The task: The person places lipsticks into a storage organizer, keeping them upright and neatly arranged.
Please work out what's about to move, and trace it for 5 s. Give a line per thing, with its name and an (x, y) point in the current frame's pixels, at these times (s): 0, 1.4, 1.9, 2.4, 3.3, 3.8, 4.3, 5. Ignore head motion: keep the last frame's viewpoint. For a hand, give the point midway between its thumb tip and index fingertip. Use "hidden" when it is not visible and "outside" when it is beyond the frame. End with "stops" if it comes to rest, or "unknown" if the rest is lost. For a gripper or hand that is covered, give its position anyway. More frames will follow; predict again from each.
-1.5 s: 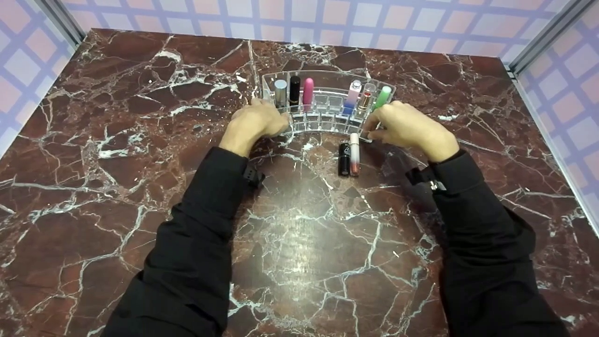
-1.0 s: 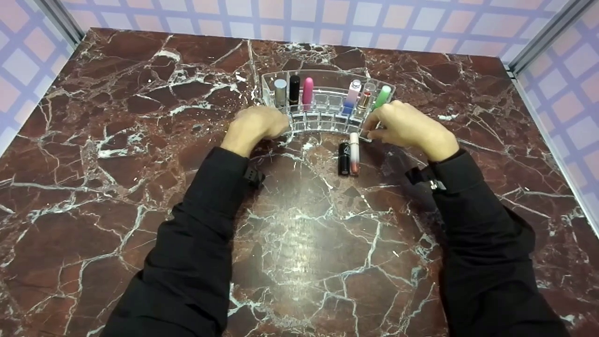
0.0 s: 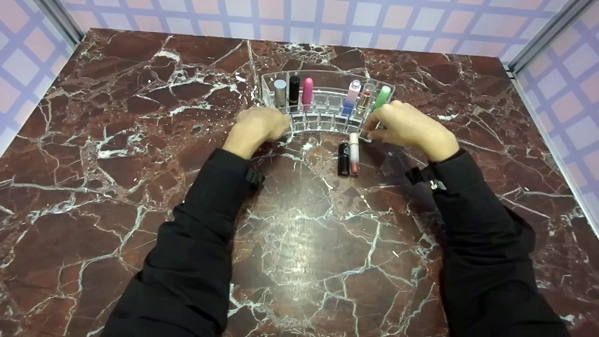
pale pink gradient lip gloss tube: (354, 154) (358, 157) (359, 160) (366, 163) (365, 159) (368, 137) (355, 106) (339, 105)
left hand: (278, 119) (278, 122) (277, 121) (277, 119) (276, 119) (297, 118) (337, 116) (323, 113)
right hand: (364, 132) (358, 141) (361, 149) (367, 155) (369, 151) (373, 129) (363, 104) (356, 100)

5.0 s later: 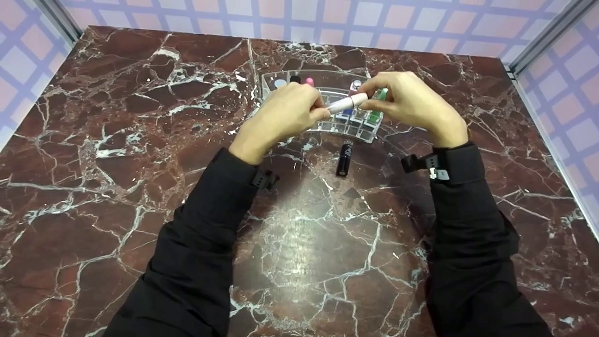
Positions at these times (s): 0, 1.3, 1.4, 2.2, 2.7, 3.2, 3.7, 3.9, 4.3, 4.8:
pale pink gradient lip gloss tube: (340, 106) (344, 108) (345, 110) (347, 106) (343, 102) (346, 87) (343, 85) (342, 87) (341, 90) (341, 92)
left hand: (323, 113) (331, 127) (332, 131) (336, 128) (334, 127) (304, 116) (273, 123) (272, 123) (274, 123) (276, 119)
right hand: (357, 100) (353, 93) (352, 93) (350, 86) (341, 76) (345, 69) (337, 79) (336, 84) (337, 84) (338, 79)

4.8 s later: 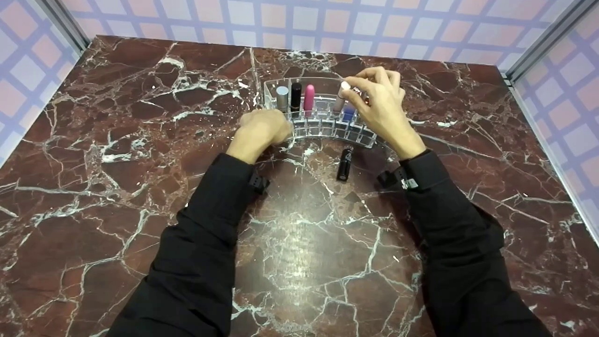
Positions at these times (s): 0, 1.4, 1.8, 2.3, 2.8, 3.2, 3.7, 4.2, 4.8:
right hand: (338, 86) (339, 81) (338, 82) (349, 74) (378, 77) (382, 118) (374, 132) (371, 136) (370, 139)

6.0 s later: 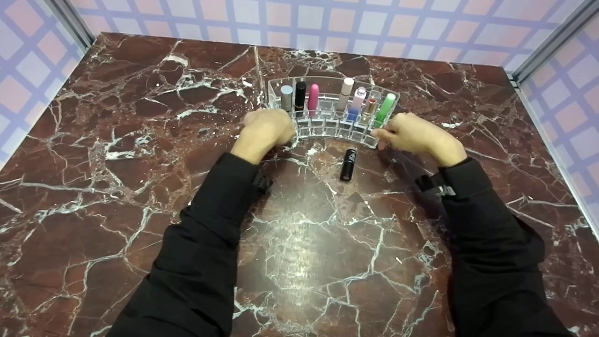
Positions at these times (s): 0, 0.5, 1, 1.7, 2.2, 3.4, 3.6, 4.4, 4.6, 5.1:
black lipstick with patterned cap: (348, 165) (348, 165) (348, 165) (337, 169) (345, 156) (349, 116) (348, 116) (342, 119) stops
left hand: (281, 130) (292, 128) (341, 145) (334, 151) (339, 138) (335, 102) stops
right hand: (374, 137) (374, 137) (374, 138) (374, 138) (375, 138) (358, 124) (357, 127) (348, 134) stops

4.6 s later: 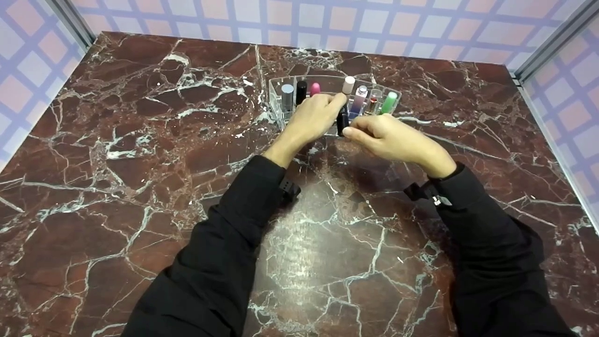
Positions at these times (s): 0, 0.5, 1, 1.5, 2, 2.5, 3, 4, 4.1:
black lipstick with patterned cap: (342, 119) (341, 120) (341, 119) (343, 111) (334, 89) (331, 90) stops
left hand: (334, 103) (335, 104) (335, 104) (341, 91) (332, 83) (327, 85) (326, 94) (327, 85) (333, 74)
right hand: (348, 134) (345, 135) (345, 136) (344, 131) (348, 134) (352, 136) (357, 136) (370, 134) (372, 130)

